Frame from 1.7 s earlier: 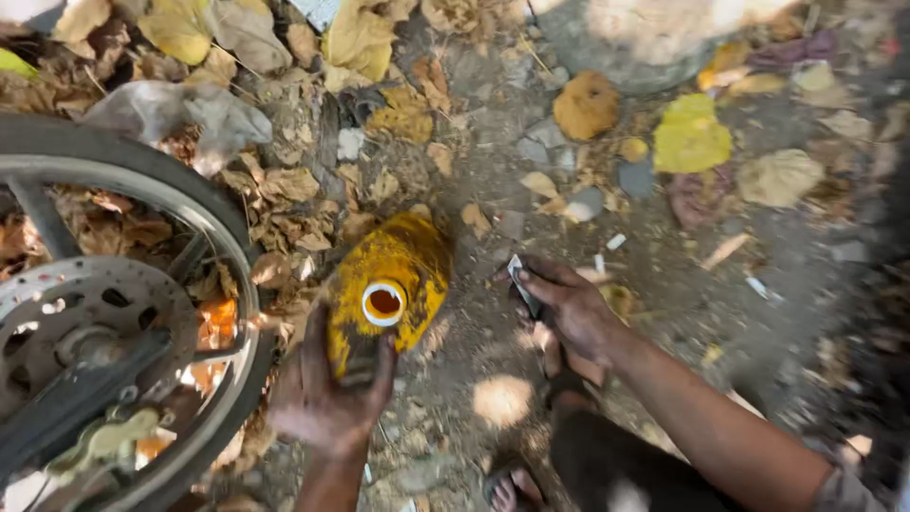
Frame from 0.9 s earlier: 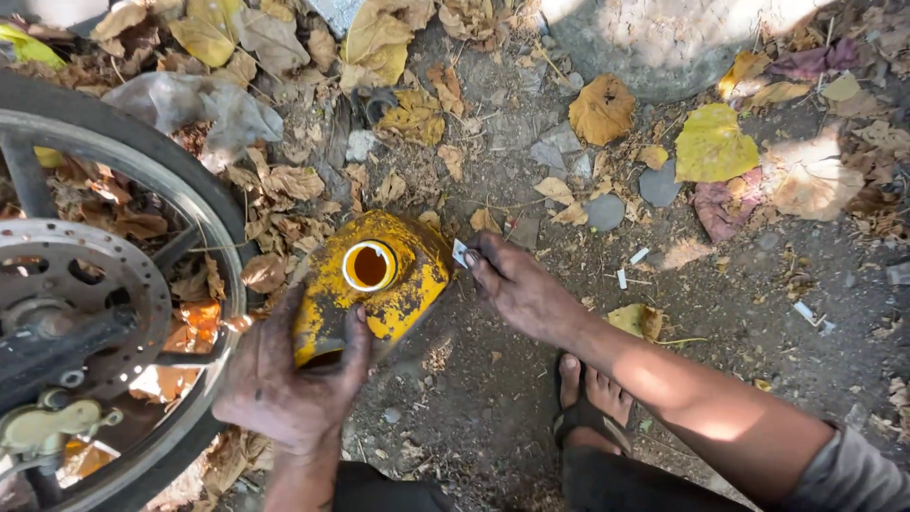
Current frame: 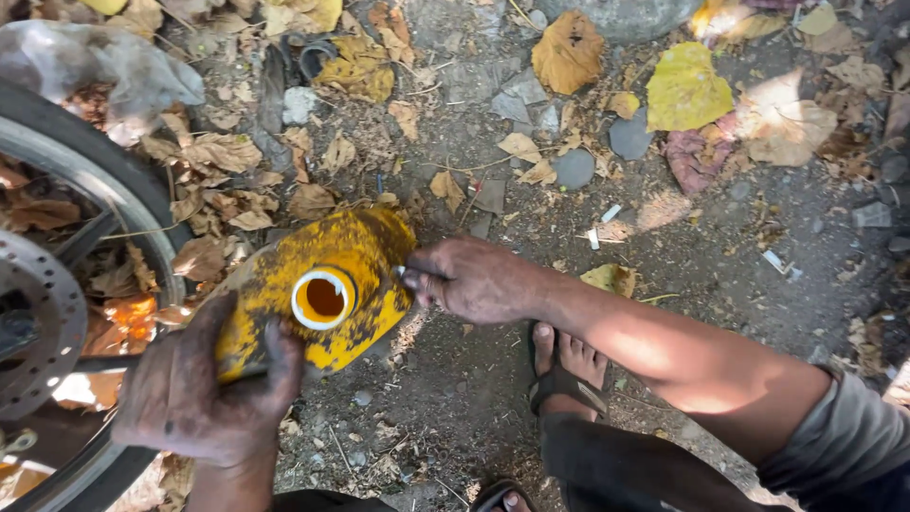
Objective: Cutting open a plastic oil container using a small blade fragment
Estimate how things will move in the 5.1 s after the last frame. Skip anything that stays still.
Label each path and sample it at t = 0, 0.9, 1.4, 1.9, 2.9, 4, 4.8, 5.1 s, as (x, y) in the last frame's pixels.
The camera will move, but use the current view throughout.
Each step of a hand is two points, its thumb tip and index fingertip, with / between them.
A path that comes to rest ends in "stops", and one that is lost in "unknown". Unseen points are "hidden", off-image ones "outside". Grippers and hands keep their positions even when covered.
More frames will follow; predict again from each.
yellow plastic oil container: (318, 296) (298, 292) (296, 293) (286, 287) (259, 303) (240, 311) (235, 292) (238, 295)
small metal blade fragment: (404, 273) (405, 279) (399, 298) (368, 288) (337, 259) (328, 313) (362, 314) (369, 282)
left hand: (274, 307)/(218, 291) (224, 293)/(164, 268) (210, 289)/(156, 275) (186, 276)/(138, 268) (236, 328)/(232, 353) (183, 344)/(237, 366) (268, 349)/(215, 362) (268, 346)/(220, 365)
right hand: (417, 282)/(425, 303) (411, 289)/(420, 304) (408, 311)/(412, 329) (369, 289)/(369, 297) (342, 259)/(345, 278) (340, 308)/(335, 324) (379, 316)/(369, 309) (380, 314)/(372, 284)

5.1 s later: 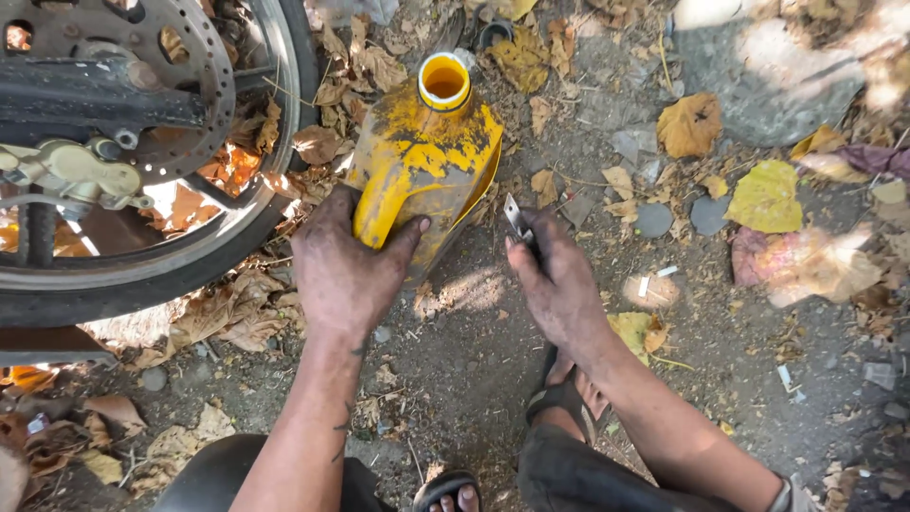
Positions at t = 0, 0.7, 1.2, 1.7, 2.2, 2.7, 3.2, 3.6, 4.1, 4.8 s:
yellow plastic oil container: (424, 168) (417, 159) (408, 154) (397, 155) (404, 155) (385, 148) (398, 155) (409, 165) (414, 168) (428, 169)
small metal blade fragment: (515, 218) hidden hidden hidden hidden hidden (439, 231) (436, 228) (428, 224) (489, 222)
left hand: (418, 221)/(373, 215) (424, 216)/(366, 208) (412, 220)/(378, 207) (404, 224)/(374, 210) (386, 234)/(371, 201) (378, 241)/(355, 194) (386, 233)/(357, 192) (371, 240)/(369, 206) (349, 240)/(363, 195) (422, 224)/(358, 119)
right hand: (513, 245)/(511, 222) (519, 225)/(497, 210) (503, 228)/(492, 220) (489, 226)/(483, 217) (486, 243)/(484, 230) (502, 209)/(480, 206) (450, 239)/(446, 223) (445, 232)/(443, 230) (446, 229)/(442, 223) (499, 238)/(497, 222)

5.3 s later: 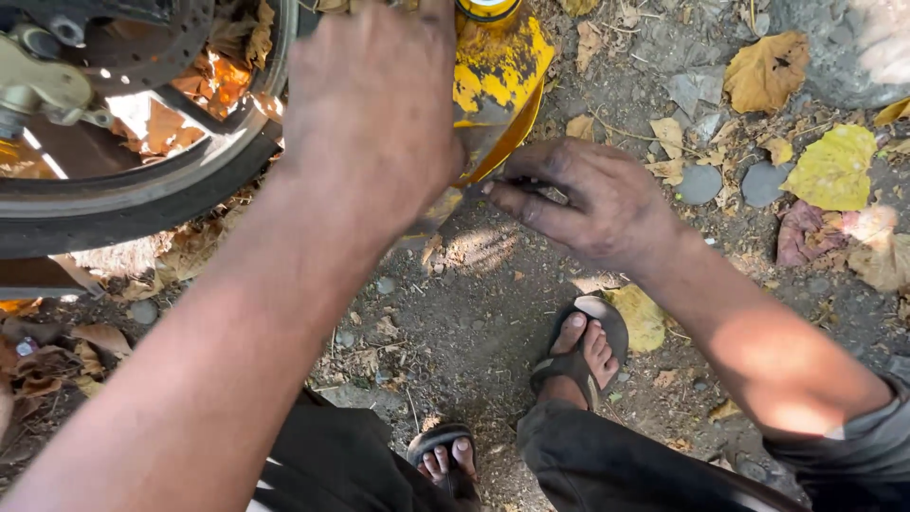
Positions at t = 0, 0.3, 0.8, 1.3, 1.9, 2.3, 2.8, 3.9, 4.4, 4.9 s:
yellow plastic oil container: (486, 94) (497, 86) (475, 94) (433, 87) (443, 60) (478, 82) (450, 85) (446, 97) (439, 100) (438, 91)
small metal blade fragment: (493, 179) (486, 180) (535, 172) (548, 198) (538, 139) (543, 127) (523, 130) (524, 144) (527, 141) (534, 138)
left hand: (411, 119)/(404, 26) (431, 112)/(415, 54) (442, 143)/outside (417, 173)/(367, 90) (447, 163)/(439, 143) (478, 142)/(486, 160) (462, 159)/(484, 181) (467, 164)/(481, 186) (481, 164)/(484, 177) (471, 165)/(474, 172)
right hand: (507, 190)/(499, 188) (501, 191)/(495, 186) (545, 192)/(561, 163) (573, 209)/(559, 196) (537, 165)/(519, 173) (554, 142)/(535, 152) (532, 153)/(523, 167) (531, 162)/(533, 179) (533, 148)/(538, 149) (533, 152)/(535, 160)

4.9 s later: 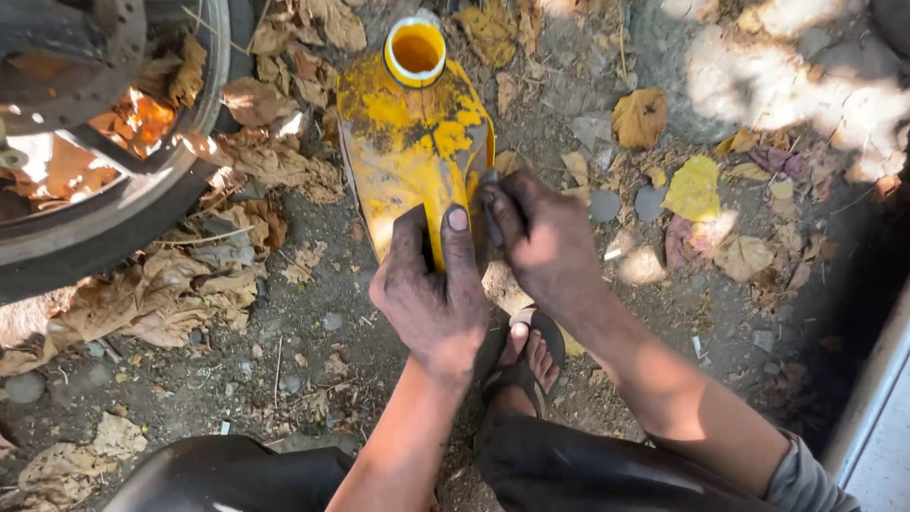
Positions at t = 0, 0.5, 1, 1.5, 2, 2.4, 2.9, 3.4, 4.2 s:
small metal blade fragment: (489, 182) (546, 182) (494, 183) (488, 180) (484, 183) (484, 180) hidden hidden hidden
right hand: (491, 195)/(490, 201) (529, 211)/(530, 210) (497, 208)/(491, 207) (499, 193)/(508, 205) (492, 191)/(492, 204) (492, 188)/(494, 198) (491, 193)/(491, 200) (498, 194)/(487, 206) (500, 202)/(498, 226)

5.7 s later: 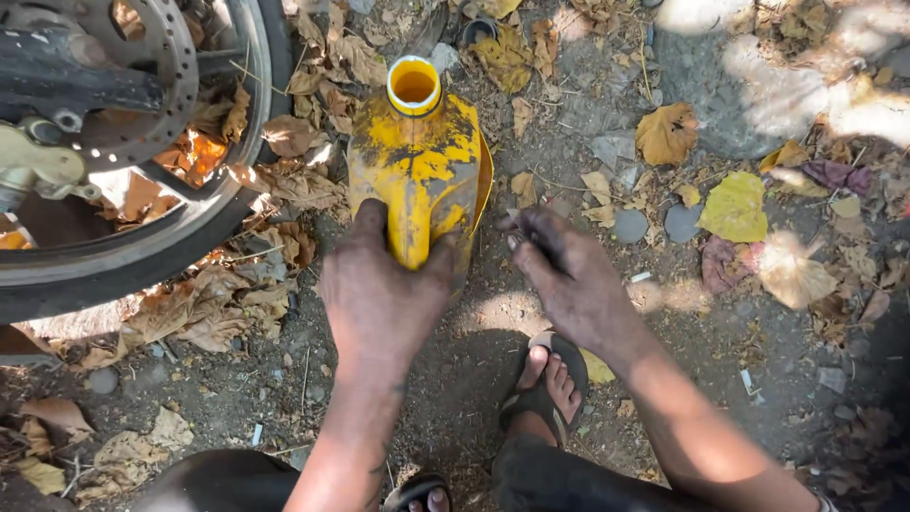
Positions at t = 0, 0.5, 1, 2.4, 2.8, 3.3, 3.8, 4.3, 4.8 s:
yellow plastic oil container: (417, 174) (437, 248) (428, 241) (435, 192) (433, 191) (432, 188) (430, 190) stops
small metal blade fragment: (510, 228) (503, 258) (500, 265) (476, 239) (476, 230) (469, 217) (481, 224) (476, 220) (472, 215)
left hand: (439, 243)/(403, 238) (457, 227)/(504, 187) (471, 193)/(506, 166) (432, 263)/(396, 225) (436, 268)/(394, 223) (438, 266)/(396, 221) (436, 274)/(396, 225) stops
right hand: (513, 248)/(497, 230) (522, 273)/(520, 258) (530, 284)/(521, 264) (483, 249)/(486, 238) (486, 239)/(486, 238) (480, 226)/(480, 226) (490, 239)/(495, 231) (481, 235)/(489, 229) (478, 225)/(482, 225)

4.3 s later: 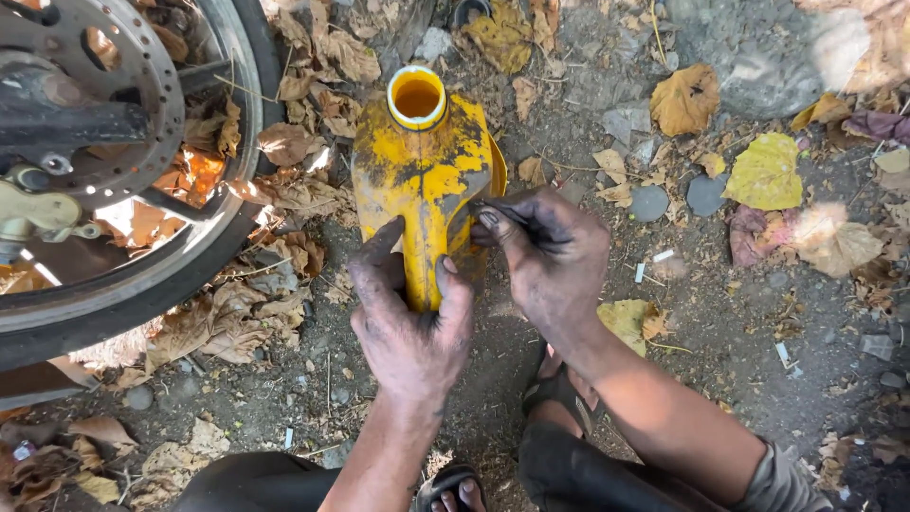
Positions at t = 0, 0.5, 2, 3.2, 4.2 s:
yellow plastic oil container: (425, 182) (421, 180) (419, 184) (400, 188) (401, 193)
small metal blade fragment: (481, 208) (475, 204) (466, 189) (433, 165) (429, 177)
left hand: (442, 268)/(392, 229) (446, 265)/(391, 227) (451, 262)/(428, 249) (452, 273)/(431, 259) (455, 274)/(436, 250)
right hand: (488, 222)/(495, 216) (483, 213)/(487, 214) (479, 163)/(473, 177) (448, 157)/(451, 164) (454, 166)/(448, 174)

